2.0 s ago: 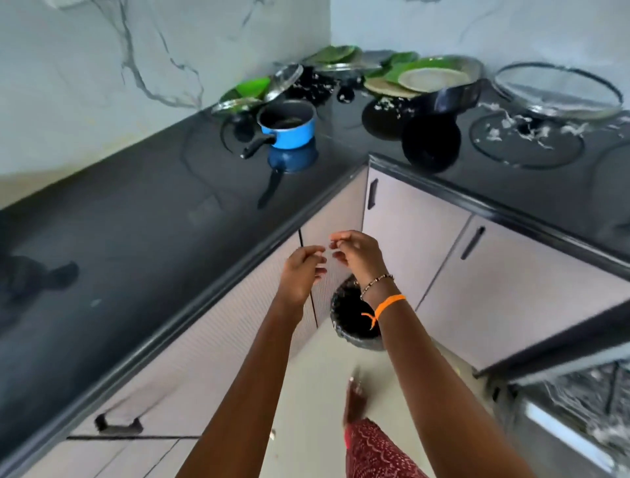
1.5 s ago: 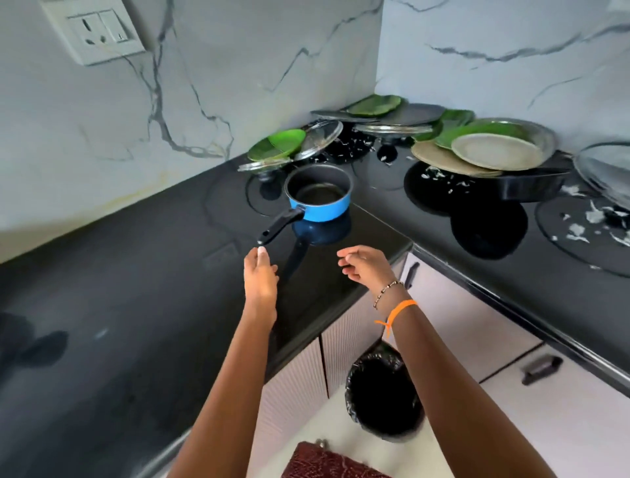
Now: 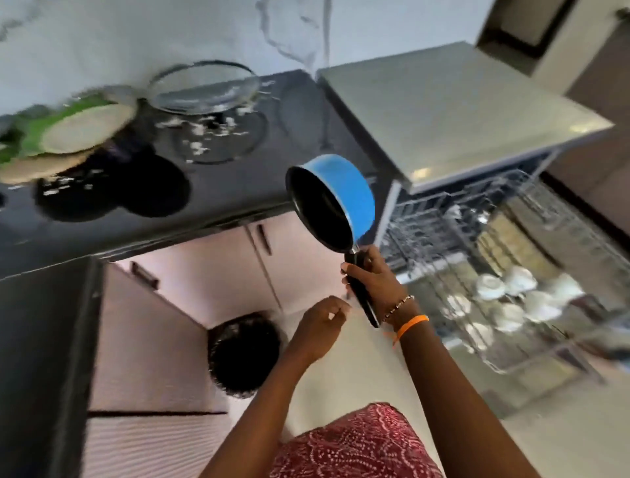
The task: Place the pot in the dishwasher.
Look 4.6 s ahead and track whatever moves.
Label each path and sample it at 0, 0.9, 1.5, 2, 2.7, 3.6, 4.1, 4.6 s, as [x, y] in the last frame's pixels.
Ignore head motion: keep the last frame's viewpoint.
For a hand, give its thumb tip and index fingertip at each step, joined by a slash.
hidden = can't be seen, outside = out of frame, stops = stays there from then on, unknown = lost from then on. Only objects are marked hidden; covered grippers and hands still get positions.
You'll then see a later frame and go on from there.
blue saucepan with black handle: [332, 202] [469, 243] [438, 242] [428, 228] stops
left hand: [341, 315]/[352, 316] [453, 273]/[454, 273] [445, 260]/[440, 263] [445, 261]/[443, 259] [446, 258]/[448, 254] [293, 276]/[296, 265] [246, 269]/[252, 257] [140, 229]/[145, 216]
right hand: [344, 270]/[354, 261] [480, 285]/[487, 274] [455, 274]/[457, 268] [447, 263]/[446, 253] [456, 261]/[446, 255] [304, 269]/[297, 268] [274, 248]/[262, 248] [168, 206]/[157, 208]

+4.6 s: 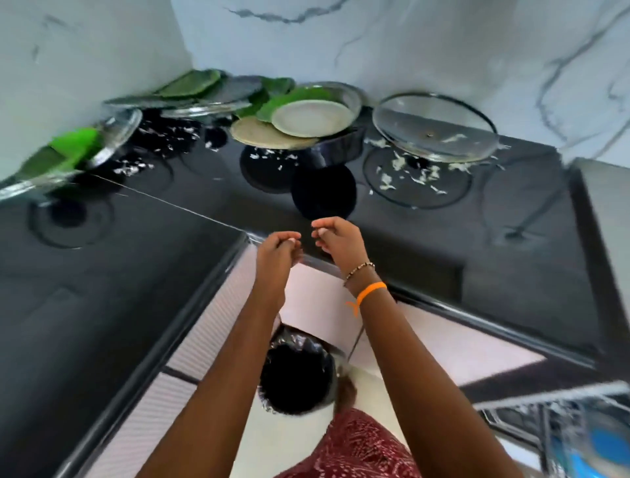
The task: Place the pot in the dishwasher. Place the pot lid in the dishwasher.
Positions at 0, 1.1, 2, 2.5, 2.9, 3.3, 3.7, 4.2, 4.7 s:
black round pot: [330, 149] [353, 192] outside outside outside outside outside outside outside
upper dishwasher rack with cups: [561, 439] [561, 439] [561, 439] [561, 439] [561, 439] [561, 439] [561, 439] [561, 439] outside
left hand: [289, 242]/[301, 236] [320, 218]/[320, 201] outside outside outside outside outside outside outside
right hand: [324, 234]/[314, 229] [395, 202]/[394, 195] outside outside outside outside outside outside outside

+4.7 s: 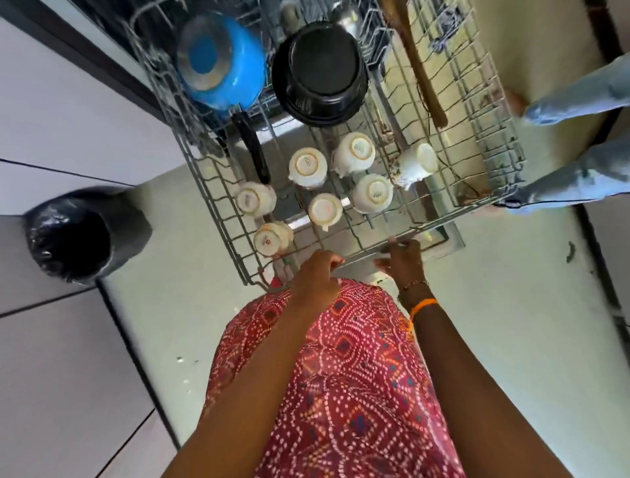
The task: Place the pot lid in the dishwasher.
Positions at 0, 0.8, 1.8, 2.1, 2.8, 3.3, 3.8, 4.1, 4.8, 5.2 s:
upper dishwasher rack with cups: [335, 123] [311, 49] outside outside [215, 1] stops
lower dishwasher wire rack: hidden hidden outside outside [273, 55] [295, 94] [331, 166] stops
left hand: [337, 279]/[342, 261] [285, 190]/[296, 175] [204, 42]/[233, 20] [207, 23]/outside [251, 108]/[251, 77] [288, 157]/[282, 139] [323, 275]/[315, 253] [316, 251]/[319, 248] [102, 257]/[100, 246] outside
right hand: [389, 239]/[392, 243] [358, 157]/[354, 157] [295, 5]/[277, 15] outside [284, 85]/[278, 56] [306, 150]/[313, 145] [349, 247]/[354, 245] [339, 227]/[336, 232] [113, 235]/[101, 244] outside

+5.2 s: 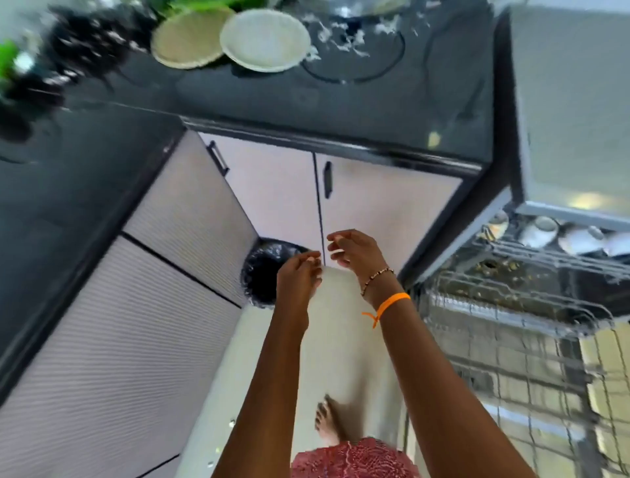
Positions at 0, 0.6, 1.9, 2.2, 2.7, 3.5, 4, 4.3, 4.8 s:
small glass lid with steel rim: hidden [30, 44] [30, 44] [29, 41] [48, 42] [63, 63] [69, 48] [62, 31] [120, 46]
medium glass lid with black knob: hidden [120, 3] [120, 3] [120, 3] [120, 3] [118, 3] outside outside outside
left hand: [313, 261]/[322, 256] [206, 143]/[218, 137] [23, 59]/[48, 61] [13, 41]/[39, 49] [49, 38]/[49, 34] [53, 72]/[62, 61] [61, 66]/[67, 54] [41, 47]/[50, 43] [77, 38]/[84, 49]
right hand: [336, 240]/[325, 241] [225, 130]/[208, 126] [110, 80]/[98, 83] [104, 82]/[107, 85] [129, 83]/[120, 85] [111, 5]/[104, 1] outside outside outside

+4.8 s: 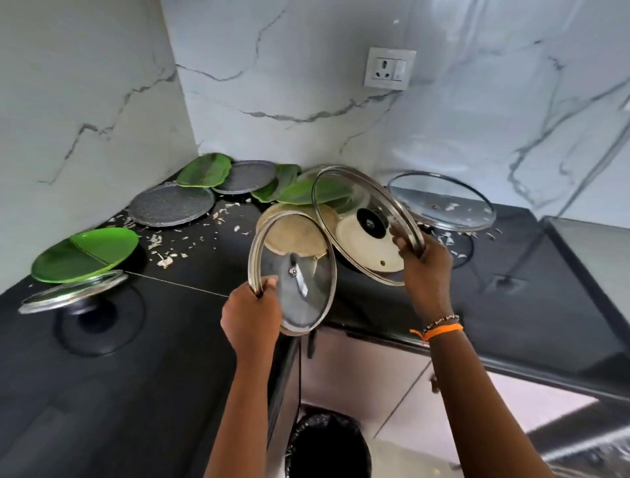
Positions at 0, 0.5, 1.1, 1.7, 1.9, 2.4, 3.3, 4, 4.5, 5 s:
small glass lid with steel rim: [292, 272] outside outside outside outside outside outside outside outside outside
medium glass lid with black knob: [368, 225] outside outside outside outside outside outside outside outside outside
left hand: [270, 276]/[275, 287] [447, 468]/[431, 461] outside outside outside outside outside outside outside outside
right hand: [396, 240]/[395, 231] outside outside outside outside outside outside outside outside outside

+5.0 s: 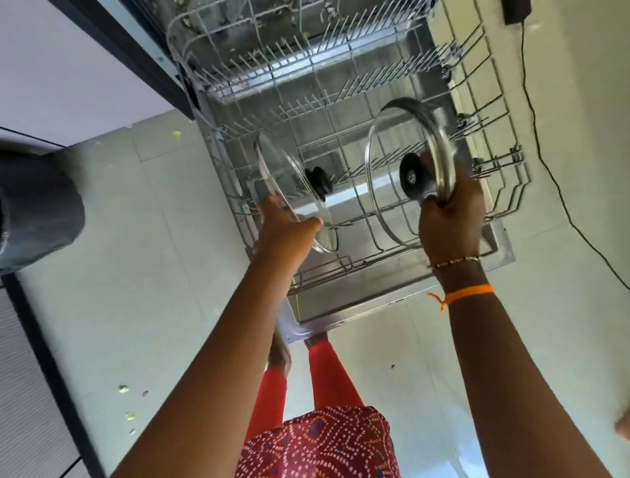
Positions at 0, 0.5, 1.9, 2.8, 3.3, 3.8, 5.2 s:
small glass lid with steel rim: [411, 174] [372, 196] [186, 243] hidden hidden hidden hidden
medium glass lid with black knob: [296, 190] [299, 190] [99, 235] hidden hidden hidden hidden
left hand: [318, 214]/[283, 191] [305, 223]/[276, 185] outside unknown
right hand: [430, 201]/[430, 156] [387, 199]/[389, 168] outside unknown

